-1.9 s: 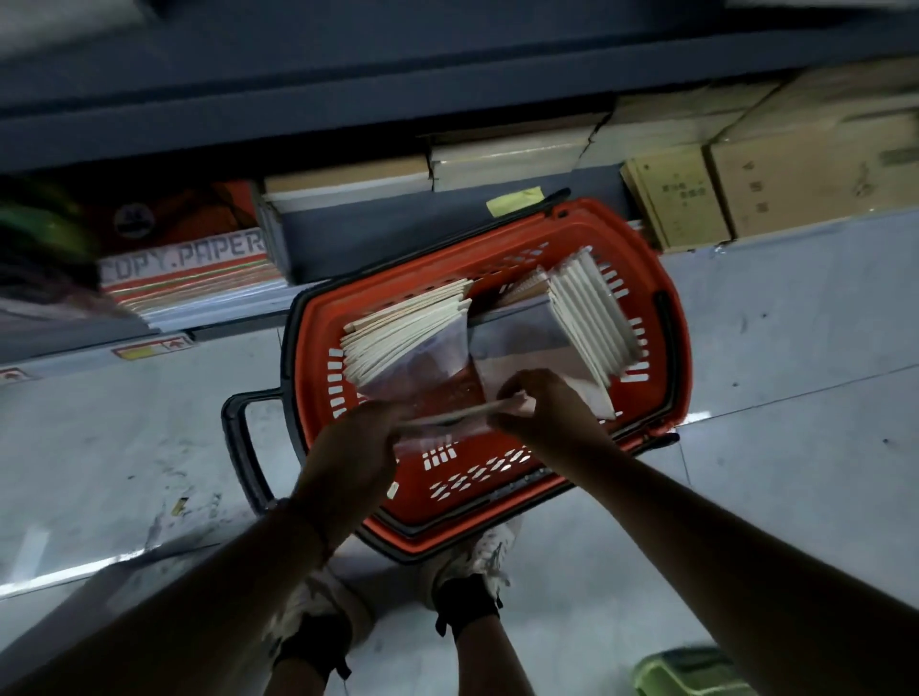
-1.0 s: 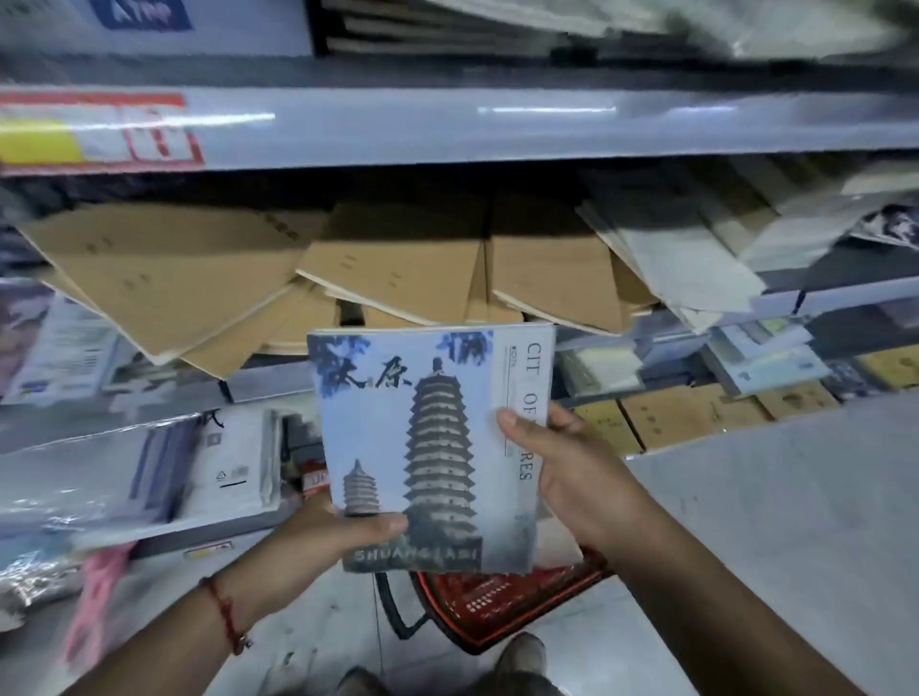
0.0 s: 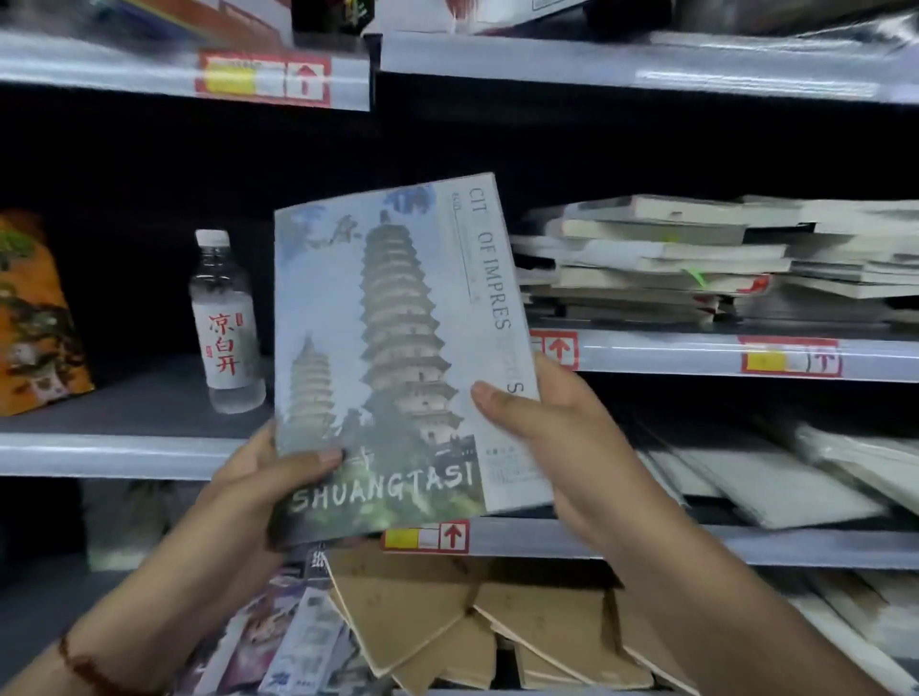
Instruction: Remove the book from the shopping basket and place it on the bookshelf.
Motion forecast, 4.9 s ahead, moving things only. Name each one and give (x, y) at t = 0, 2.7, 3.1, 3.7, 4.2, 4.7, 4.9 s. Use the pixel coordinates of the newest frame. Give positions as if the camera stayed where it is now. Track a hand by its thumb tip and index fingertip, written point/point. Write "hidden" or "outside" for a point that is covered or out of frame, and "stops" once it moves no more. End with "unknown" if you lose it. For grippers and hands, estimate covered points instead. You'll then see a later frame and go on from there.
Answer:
right hand: (475, 385)/(464, 350) outside outside outside outside outside outside

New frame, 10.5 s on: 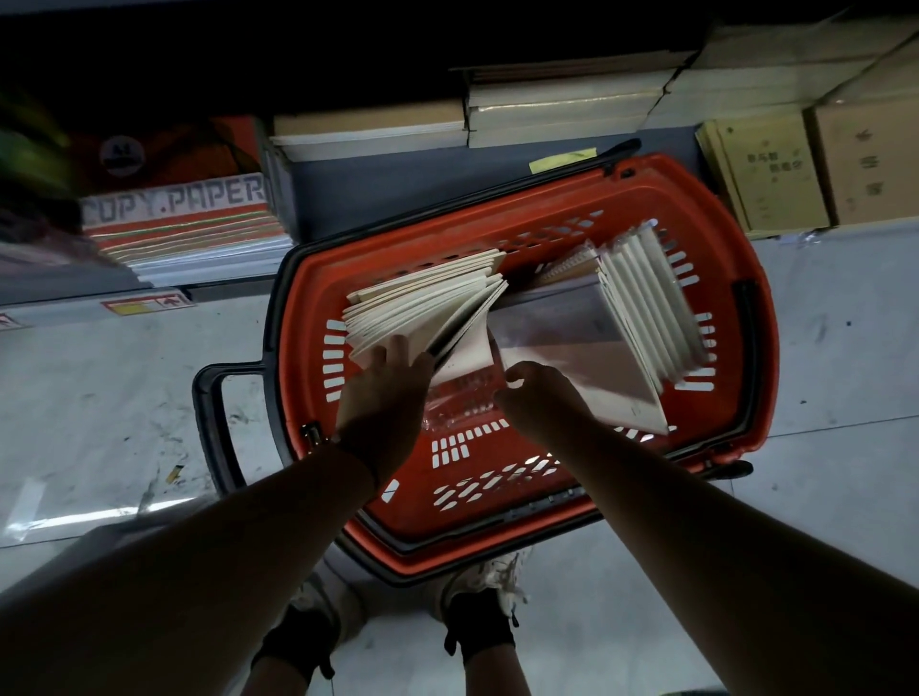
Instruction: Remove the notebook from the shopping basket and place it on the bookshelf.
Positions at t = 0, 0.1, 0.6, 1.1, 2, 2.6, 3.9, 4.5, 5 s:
white notebook titled 笔记本: (462, 344) (459, 346) (470, 359) (526, 377) hidden hidden hidden hidden hidden
left hand: (414, 387)/(421, 355) (400, 385)/(413, 343) (437, 375)/(438, 364) (442, 269)/(515, 275) unknown
right hand: (502, 392)/(498, 388) (502, 392)/(496, 391) (502, 396)/(500, 388) (567, 362)/(580, 333) unknown

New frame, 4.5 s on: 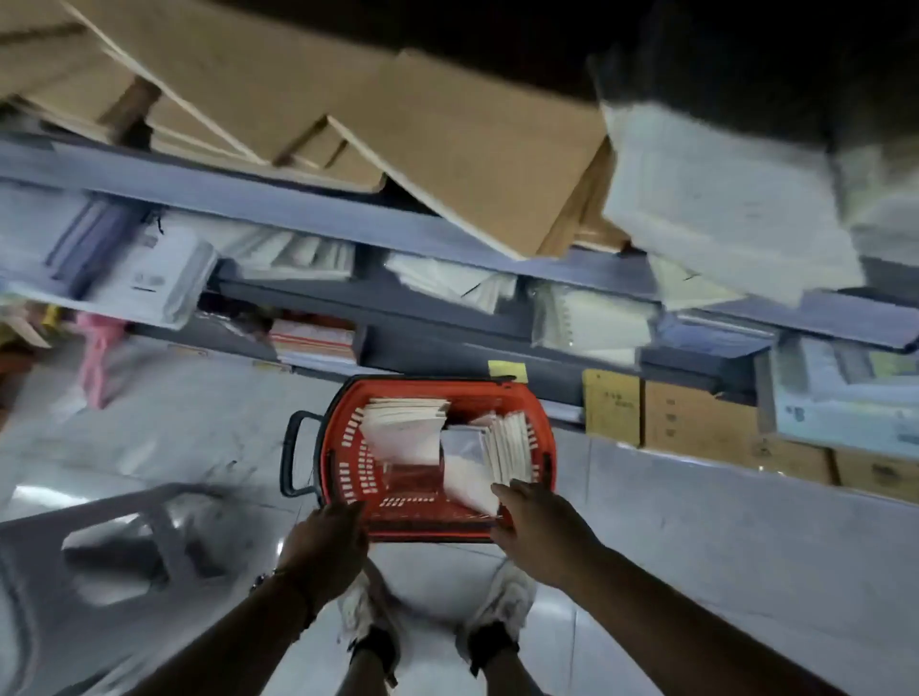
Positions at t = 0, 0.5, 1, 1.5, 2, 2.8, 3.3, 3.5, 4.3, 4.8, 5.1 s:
white notebook titled 笔记本: (405, 441) (405, 441) (405, 441) (414, 448) (407, 463) (629, 437) (707, 304) (732, 202) (741, 153) (724, 253) (724, 253)
left hand: (371, 524)/(377, 492) (376, 455)/(375, 437) (384, 455)/(377, 424) (381, 455)/(388, 441) (381, 423)/(394, 430) (555, 485)/(560, 467) (663, 324)/(665, 293) (683, 232)/(673, 202) (704, 182)/(699, 141) unknown
right hand: (487, 524)/(492, 481) (434, 469)/(438, 456) (439, 443)/(447, 431) (422, 449)/(428, 440) (429, 453)/(436, 451) (708, 475)/(701, 439) (794, 368)/(845, 299) (842, 230)/(880, 177) (803, 218)/(797, 185) (510, 484)/(499, 465) (454, 493)/(451, 473)

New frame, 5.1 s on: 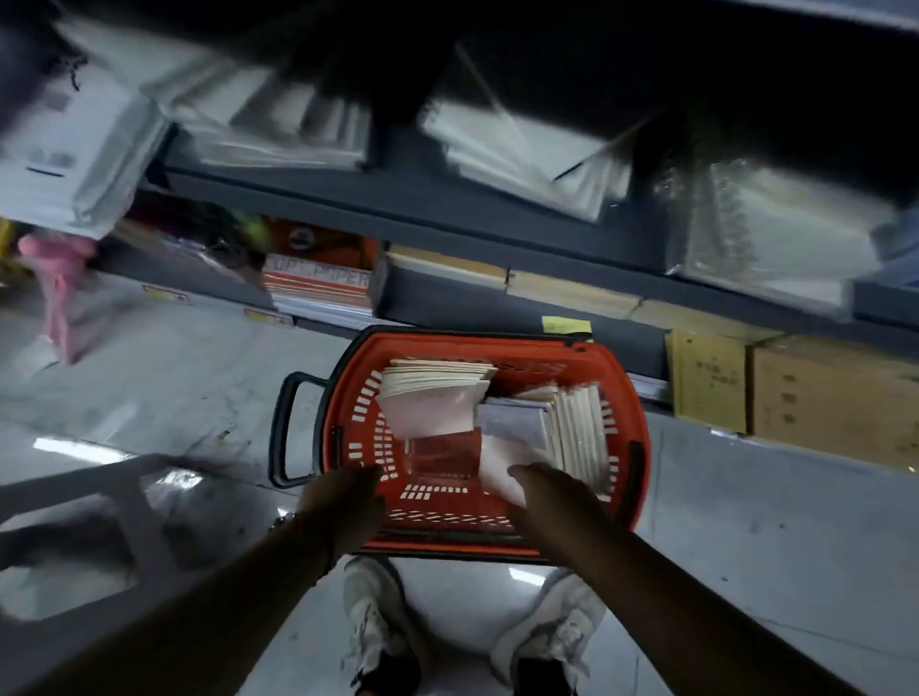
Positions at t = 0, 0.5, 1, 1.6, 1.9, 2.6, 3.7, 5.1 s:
white notebook titled 英语本: (432, 410) (432, 410) (445, 419) (451, 438) (448, 432) (707, 423) hidden outside
right hand: (515, 502)/(508, 469) (466, 426)/(470, 404) (466, 423)/(471, 402) (482, 430)/(486, 413) (486, 416)/(481, 396) (910, 435)/(868, 375) unknown

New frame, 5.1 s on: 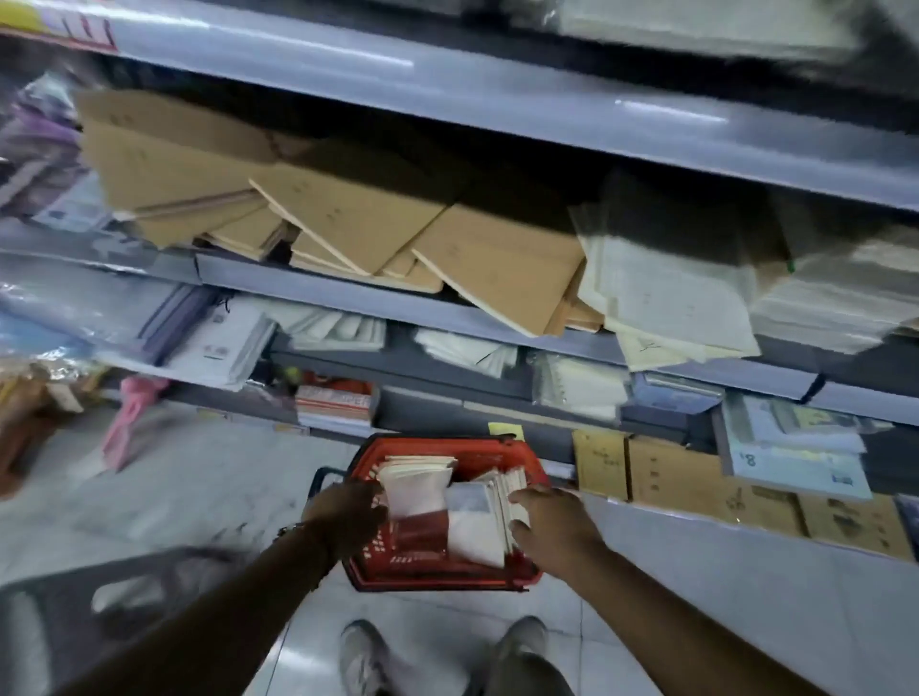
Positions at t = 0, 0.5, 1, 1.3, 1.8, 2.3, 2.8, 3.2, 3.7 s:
white notebook titled 英语本: (418, 492) (418, 492) (418, 492) (423, 492) (425, 494) (450, 491) (554, 457) (585, 361) (653, 267)
left hand: (383, 500)/(381, 498) (357, 528)/(350, 527) (387, 501)/(387, 474) (388, 499)/(390, 488) (400, 496)/(403, 495) (390, 436)/(400, 433) (524, 490)/(534, 473) (578, 354)/(588, 345) (627, 296)/(620, 258)
right hand: (509, 518)/(505, 490) (462, 535)/(471, 514) (442, 508)/(445, 498) (445, 506)/(447, 498) (448, 505)/(456, 491) (485, 470)/(478, 462) (631, 464)/(619, 449) (671, 455)/(681, 419) (729, 327)/(743, 304)

